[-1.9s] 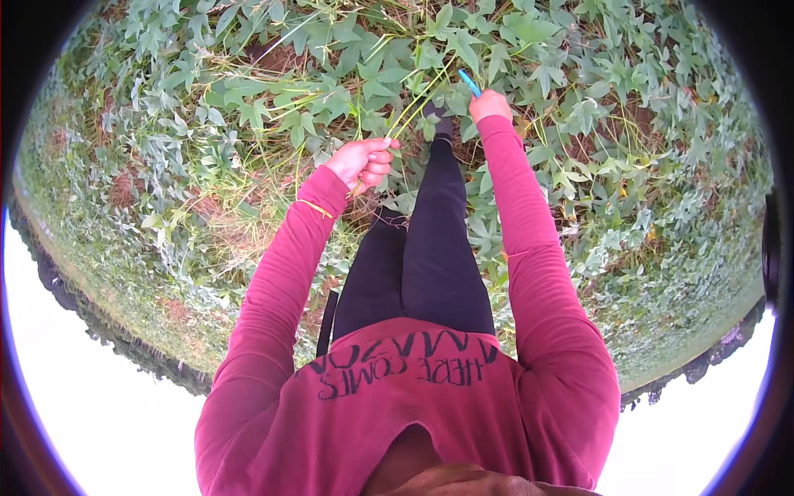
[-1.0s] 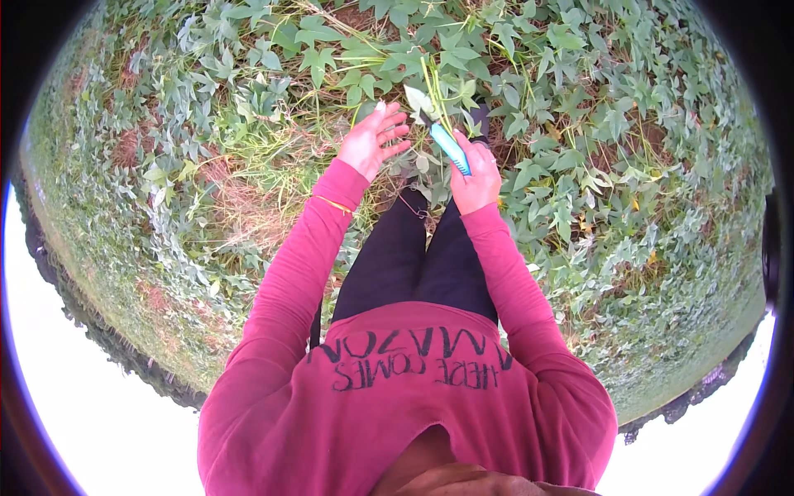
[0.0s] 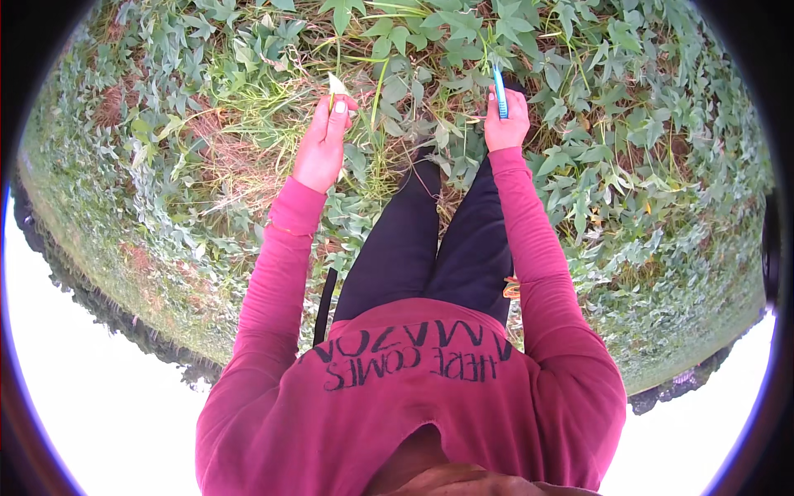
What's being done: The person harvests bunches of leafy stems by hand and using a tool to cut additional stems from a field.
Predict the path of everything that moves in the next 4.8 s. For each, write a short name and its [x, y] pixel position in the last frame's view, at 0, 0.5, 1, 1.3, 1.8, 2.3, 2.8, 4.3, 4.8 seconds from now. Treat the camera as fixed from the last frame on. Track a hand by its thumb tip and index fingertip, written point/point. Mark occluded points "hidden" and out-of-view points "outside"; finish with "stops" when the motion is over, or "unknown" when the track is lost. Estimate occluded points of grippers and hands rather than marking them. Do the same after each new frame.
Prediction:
blue utility knife: [499, 89] [449, 121] [486, 104] [498, 98] [463, 111] [487, 83] [478, 21] [512, 130] [537, 29]
bunch of leafy green stems: [339, 105] [385, 170] [401, 157] [400, 151] [412, 124] [440, 106] [440, 106] [468, 114] [444, 72]
left hand: [346, 107]/[357, 105] [389, 156]/[401, 165] [413, 141]/[428, 150] [402, 128]/[416, 136] [407, 93]/[421, 100] [458, 71]/[460, 73] [443, 67]/[451, 69] [476, 82]/[479, 75] [469, 72]/[463, 74]
right hand: [491, 98]/[491, 91] [433, 133]/[429, 130] [477, 101]/[478, 98] [475, 97]/[478, 94] [460, 113]/[463, 97] [482, 95]/[484, 91] [492, 37]/[496, 36] [494, 135]/[501, 115] [545, 46]/[544, 23]

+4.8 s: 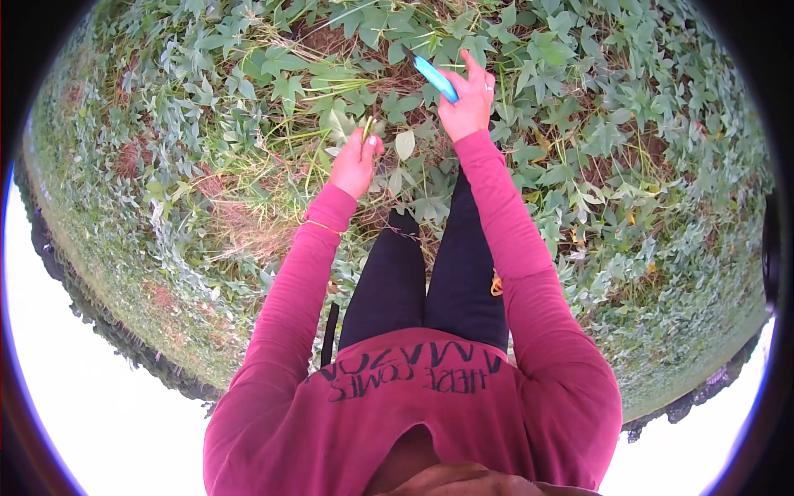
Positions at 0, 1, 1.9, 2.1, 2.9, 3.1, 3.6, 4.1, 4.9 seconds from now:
blue utility knife: [434, 77] [559, 153] [606, 147] [502, 151] [489, 198] [541, 191] [502, 197] [493, 214] [509, 253]
bunch of leafy green stems: [357, 143] [477, 182] [451, 176] [472, 152] [481, 176] [466, 161] [447, 174] [446, 183] [477, 168]
left hand: [376, 138]/[376, 139] [504, 149]/[509, 156] [471, 134]/[476, 136] [480, 97]/[487, 97] [506, 153]/[504, 162] [476, 166]/[472, 171] [460, 188]/[450, 189] [482, 147]/[482, 142] [485, 181]/[476, 180]
right hand: [446, 90]/[439, 68] [555, 156]/[559, 162] [581, 146]/[585, 140] [504, 157]/[510, 143] [495, 208]/[497, 183] [531, 204]/[530, 204] [490, 198]/[488, 205] [485, 210]/[495, 202] [502, 260]/[501, 263]

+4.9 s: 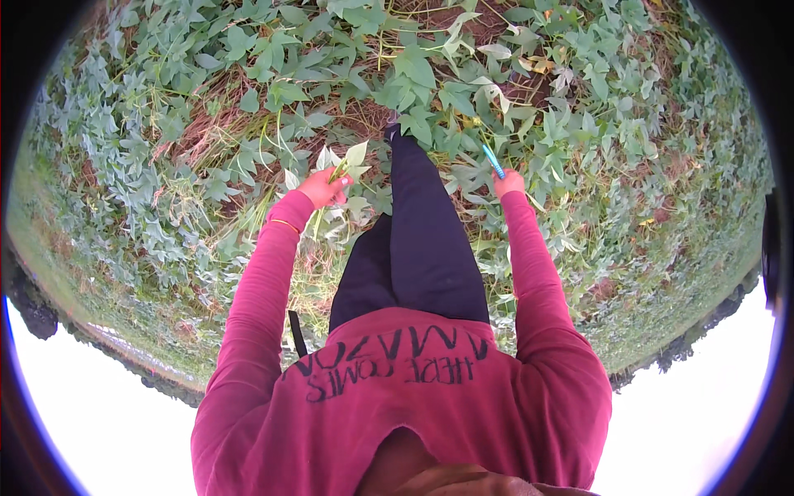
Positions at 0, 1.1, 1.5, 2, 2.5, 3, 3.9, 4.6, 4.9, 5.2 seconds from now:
blue utility knife: [493, 160] [478, 116] [456, 134] [363, 209] [293, 189] [274, 94] [407, 18] [168, 66] [236, 71] [188, 78]
bunch of leafy green stems: [333, 181] [423, 146] [401, 174] [321, 231] [273, 191] [292, 192] [289, 97] [283, 169] [253, 116] [264, 85]
left hand: [346, 180]/[350, 181] [437, 153]/[428, 149] [421, 181]/[414, 178] [296, 204]/[305, 184] [246, 168]/[261, 153] [307, 187]/[319, 187] [305, 81]/[321, 81] [282, 157]/[293, 149] [235, 100]/[245, 91] [252, 68]/[264, 59]
right hand: [492, 173]/[498, 175] [492, 117]/[498, 125] [444, 145]/[445, 148] [360, 221]/[349, 215] [309, 181]/[289, 181] [295, 87]/[284, 86] [421, 18]/[413, 10] [186, 73]/[183, 73] [245, 63]/[224, 67] [199, 47]/[189, 54]

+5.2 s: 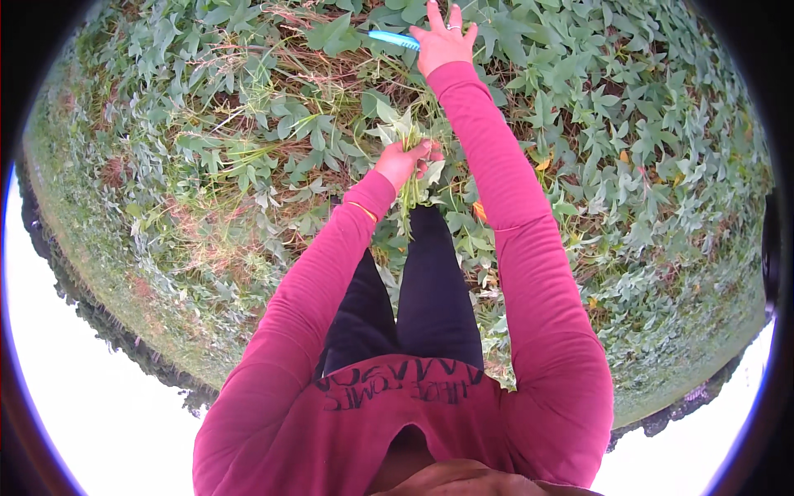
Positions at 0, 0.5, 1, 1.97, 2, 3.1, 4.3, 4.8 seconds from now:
blue utility knife: [395, 40] [481, 110] [493, 48] [465, 166] [490, 148] [544, 261] [539, 283] [322, 234]
bunch of leafy green stems: [409, 161] [458, 133] [427, 130] [385, 151] [370, 148] [490, 173] [421, 240] [262, 236]
left hand: [426, 143]/[434, 145] [488, 88]/[478, 97] [451, 114]/[440, 116] [365, 107]/[382, 95] [344, 104]/[361, 91] [525, 165]/[515, 155] [439, 246]/[451, 232] [255, 214]/[268, 192]
right hand: [439, 50]/[429, 35] [491, 120]/[494, 115] [504, 50]/[509, 49] [465, 182]/[463, 162] [480, 163]/[481, 144] [534, 252]/[541, 245] [539, 264]/[536, 259] [326, 244]/[327, 234]

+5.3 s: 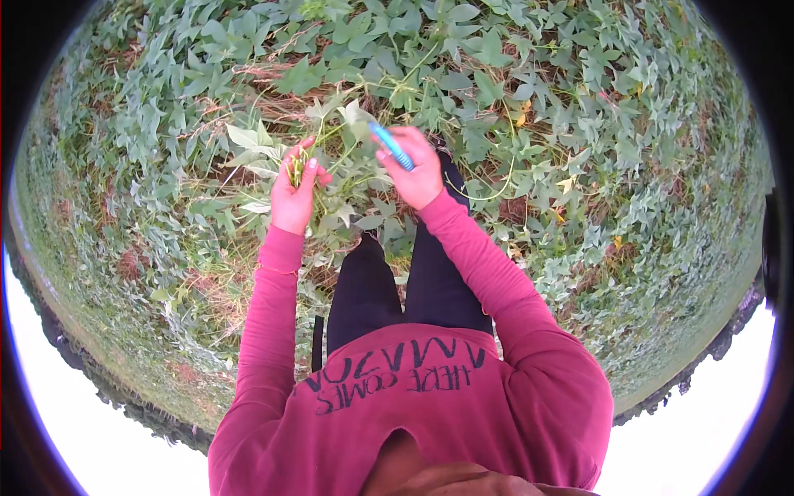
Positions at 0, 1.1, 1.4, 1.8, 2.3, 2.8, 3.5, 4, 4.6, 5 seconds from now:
blue utility knife: [390, 144] [448, 157] [491, 103] [499, 67] [536, 40] [499, 10] [467, 9] [506, 64] [444, 66] outside
bunch of leafy green stems: [304, 167] [434, 118] [424, 105] [427, 128] [449, 122] [436, 57] [440, 56] [441, 105] [415, 70] [363, 171]
left hand: [318, 165]/[312, 141] [461, 103]/[457, 102] [445, 101]/[440, 96] [450, 113]/[448, 106] [463, 111]/[462, 105] [423, 23]/[430, 23] [426, 26]/[435, 30] [445, 83]/[453, 90] [410, 63]/[407, 54] [389, 161]/[392, 157]
right hand: [387, 152]/[387, 136] [464, 163]/[459, 147] [497, 106]/[506, 115] [504, 76]/[512, 89] [520, 48]/[522, 43] [493, 25]/[491, 28] [460, 12]/[474, 17] [502, 67]/[493, 71] [451, 71]/[450, 61] outside

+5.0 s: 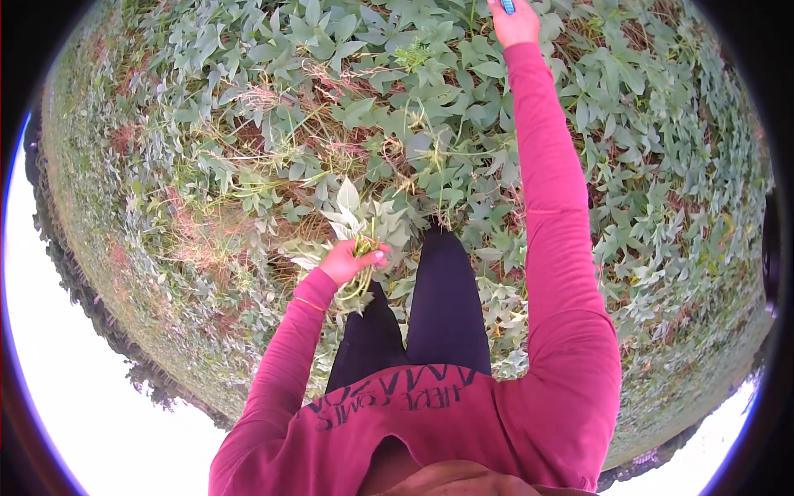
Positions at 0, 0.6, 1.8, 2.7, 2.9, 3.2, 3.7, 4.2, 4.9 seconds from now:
blue utility knife: [507, 5] [415, 244] [592, 230] [470, 110] [466, 189] [536, 128] [522, 130] [478, 237] [276, 395]
bunch of leafy green stems: [361, 246] [428, 184] [412, 222] [339, 197] [465, 160] [443, 189] [439, 237] [401, 201] [219, 367]
left hand: [386, 253]/[392, 247] [452, 189]/[450, 189] [428, 230]/[428, 208] [353, 178]/[358, 168] [490, 137]/[487, 134] [477, 152]/[476, 152] [450, 210]/[457, 202] [416, 189]/[421, 158] [196, 370]/[202, 342]
right hand: [503, 2]/outside [434, 248]/[428, 227] [562, 224]/[571, 215] [464, 118]/[462, 101] [483, 186]/[481, 167] [536, 133]/[546, 144] [514, 149]/[506, 142] [492, 244]/[495, 224] [318, 397]/[264, 410]

